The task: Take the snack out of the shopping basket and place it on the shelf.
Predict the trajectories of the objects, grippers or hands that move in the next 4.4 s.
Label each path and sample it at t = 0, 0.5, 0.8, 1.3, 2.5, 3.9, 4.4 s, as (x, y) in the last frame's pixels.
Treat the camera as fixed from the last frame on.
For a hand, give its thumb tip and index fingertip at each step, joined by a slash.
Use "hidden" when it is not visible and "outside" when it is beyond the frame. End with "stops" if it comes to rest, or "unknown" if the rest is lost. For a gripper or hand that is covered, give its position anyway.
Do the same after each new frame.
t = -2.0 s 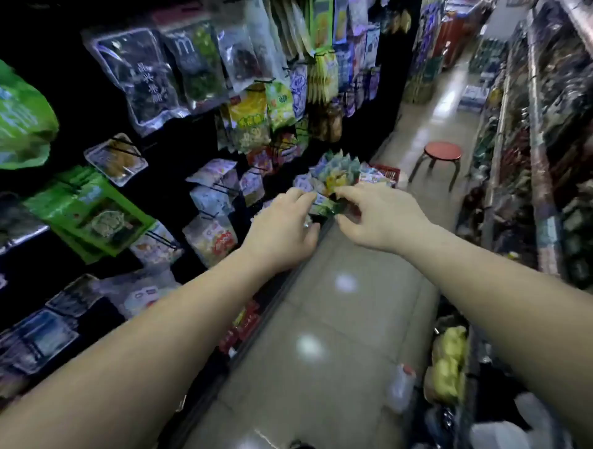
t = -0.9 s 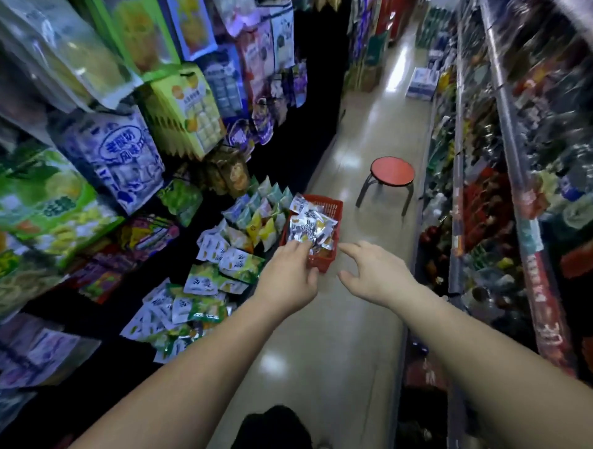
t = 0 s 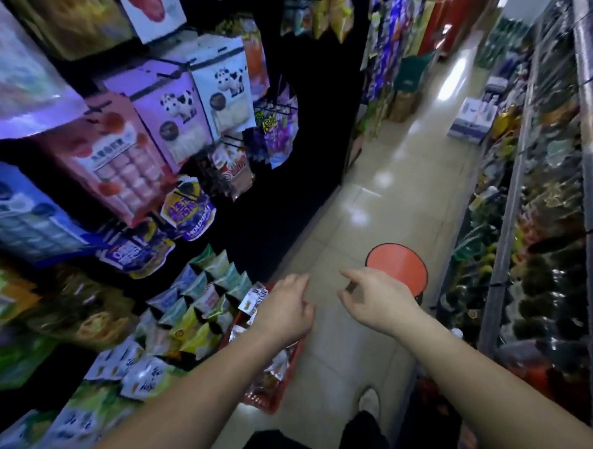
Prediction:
bunch of silver snack packets: (267, 334) (267, 334) (267, 334) (267, 334) (267, 334) (275, 317) (275, 316)
left hand: (311, 301)/(306, 273) (312, 213)/(296, 202) (296, 185)/(281, 178) (283, 178)/(267, 183) (293, 267)/(288, 271) (265, 321)/(257, 320) (279, 324)/(257, 317)
right hand: (340, 292)/(340, 268) (339, 192)/(337, 190) (306, 158)/(298, 157) (282, 167)/(270, 172) (293, 265)/(289, 265) (287, 312)/(260, 313) (283, 313)/(254, 316)

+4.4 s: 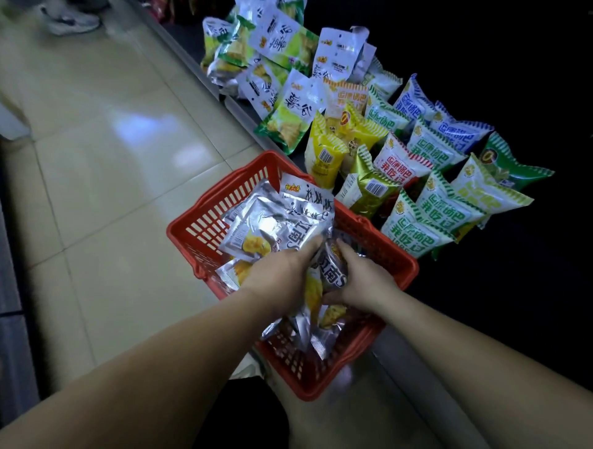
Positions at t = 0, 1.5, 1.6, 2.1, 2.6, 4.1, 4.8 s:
bunch of silver snack packets: (315, 278) (591, 346) (592, 351) (585, 342) outside stops
left hand: (293, 280)/(322, 228) (580, 365)/outside (555, 355)/(562, 324) (519, 359)/(525, 332) (537, 338)/(542, 331) (305, 279)/(308, 237) (311, 264)/(301, 231)
right hand: (320, 302)/(336, 237) outside outside (550, 357)/(550, 334) (556, 326)/(541, 329) (329, 233)/(338, 214) (324, 251)/(316, 215)

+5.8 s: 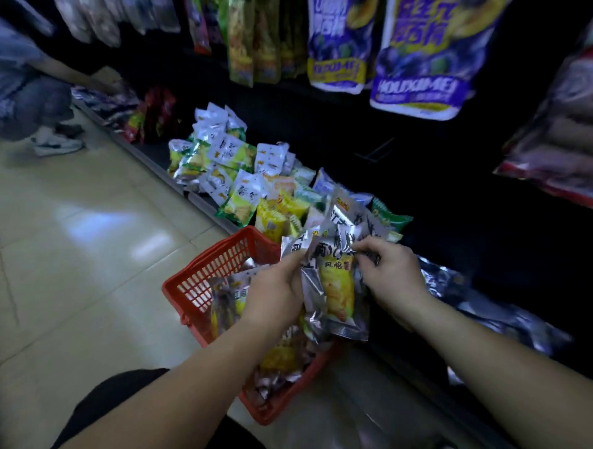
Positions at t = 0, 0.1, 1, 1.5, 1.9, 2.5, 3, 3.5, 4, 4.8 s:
bunch of silver snack packets: (335, 273) (372, 273) outside outside stops
bunch of silver and yellow snack packets: hidden hidden hidden (275, 319) (275, 319) (274, 325) (281, 342) (276, 328) (274, 323) (278, 315)
left hand: (296, 264)/(309, 250) (338, 256)/(351, 242) outside (498, 388)/(494, 363) (333, 351)/(328, 343) (297, 335)/(292, 337) (266, 334)/(263, 306) (269, 303)/(253, 295) (262, 308)/(244, 276) (264, 291)/(258, 268)
right hand: (359, 256)/(351, 251) (403, 256)/(395, 249) outside (536, 362)/(544, 377) (350, 320)/(351, 316) (318, 327)/(326, 320) (295, 325)/(294, 318) (276, 289)/(273, 286) (267, 291)/(269, 288) (279, 279)/(272, 272)

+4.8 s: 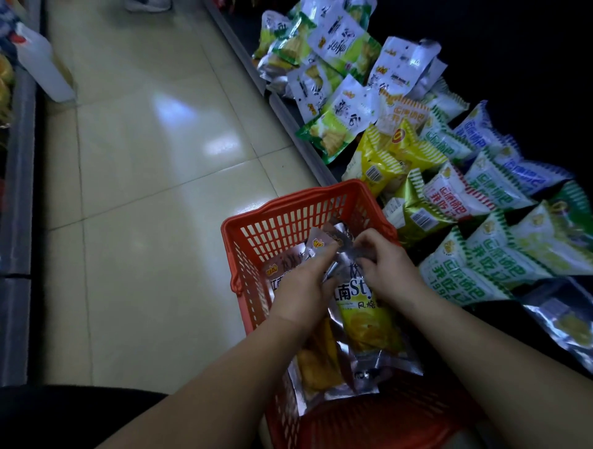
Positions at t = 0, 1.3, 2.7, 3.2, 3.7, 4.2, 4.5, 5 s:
bunch of brown and yellow snack packets: hidden hidden (396, 396) (343, 320) (340, 319) (342, 326) (343, 330) (346, 309)

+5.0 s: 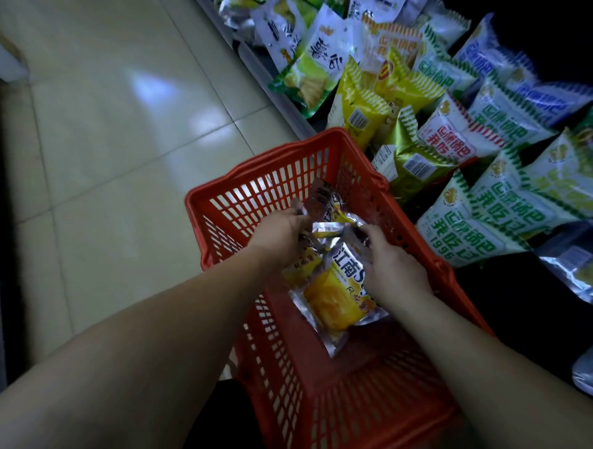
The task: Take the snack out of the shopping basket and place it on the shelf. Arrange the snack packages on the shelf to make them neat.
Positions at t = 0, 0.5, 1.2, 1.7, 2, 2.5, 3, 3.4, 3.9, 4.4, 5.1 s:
bunch of brown and yellow snack packets: (332, 278) (322, 272) (315, 278) (353, 277) (579, 416) outside outside outside outside stops
left hand: (305, 240)/(315, 225) (296, 228)/(302, 220) (296, 228)/(297, 217) (323, 204)/(331, 184) outside outside unknown
right hand: (368, 265)/(362, 225) (355, 264)/(328, 223) (357, 260)/(349, 241) (419, 251)/(407, 213) outside outside unknown

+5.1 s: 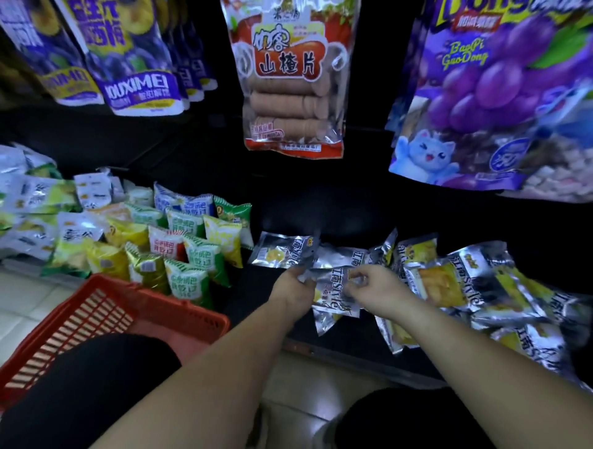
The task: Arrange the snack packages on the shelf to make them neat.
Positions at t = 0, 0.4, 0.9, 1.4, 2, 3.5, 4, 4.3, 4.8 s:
bunch of silver snack packets: (332, 285) (326, 281) (333, 283) (322, 282) (315, 296) (315, 296) (315, 296) (315, 296) (327, 294)
silver Style chip packet: (283, 251) (283, 251) (283, 251) (284, 251) (300, 260) (296, 235) (291, 238) (289, 239) (289, 245)
left hand: (312, 277)/(305, 268) (299, 266)/(299, 265) (314, 289)/(316, 274) (295, 273)/(301, 272) (302, 283)/(306, 270) (281, 270)/(281, 256) (295, 272)/(293, 248) (288, 268)/(286, 248) (323, 312)/(321, 293)
right hand: (344, 283)/(347, 273) (336, 265)/(346, 238) (330, 280)/(340, 267) (324, 251)/(327, 244) (316, 264)/(321, 247) (293, 245)/(304, 240) (300, 258)/(294, 243) (287, 256)/(287, 239) (324, 265)/(323, 254)

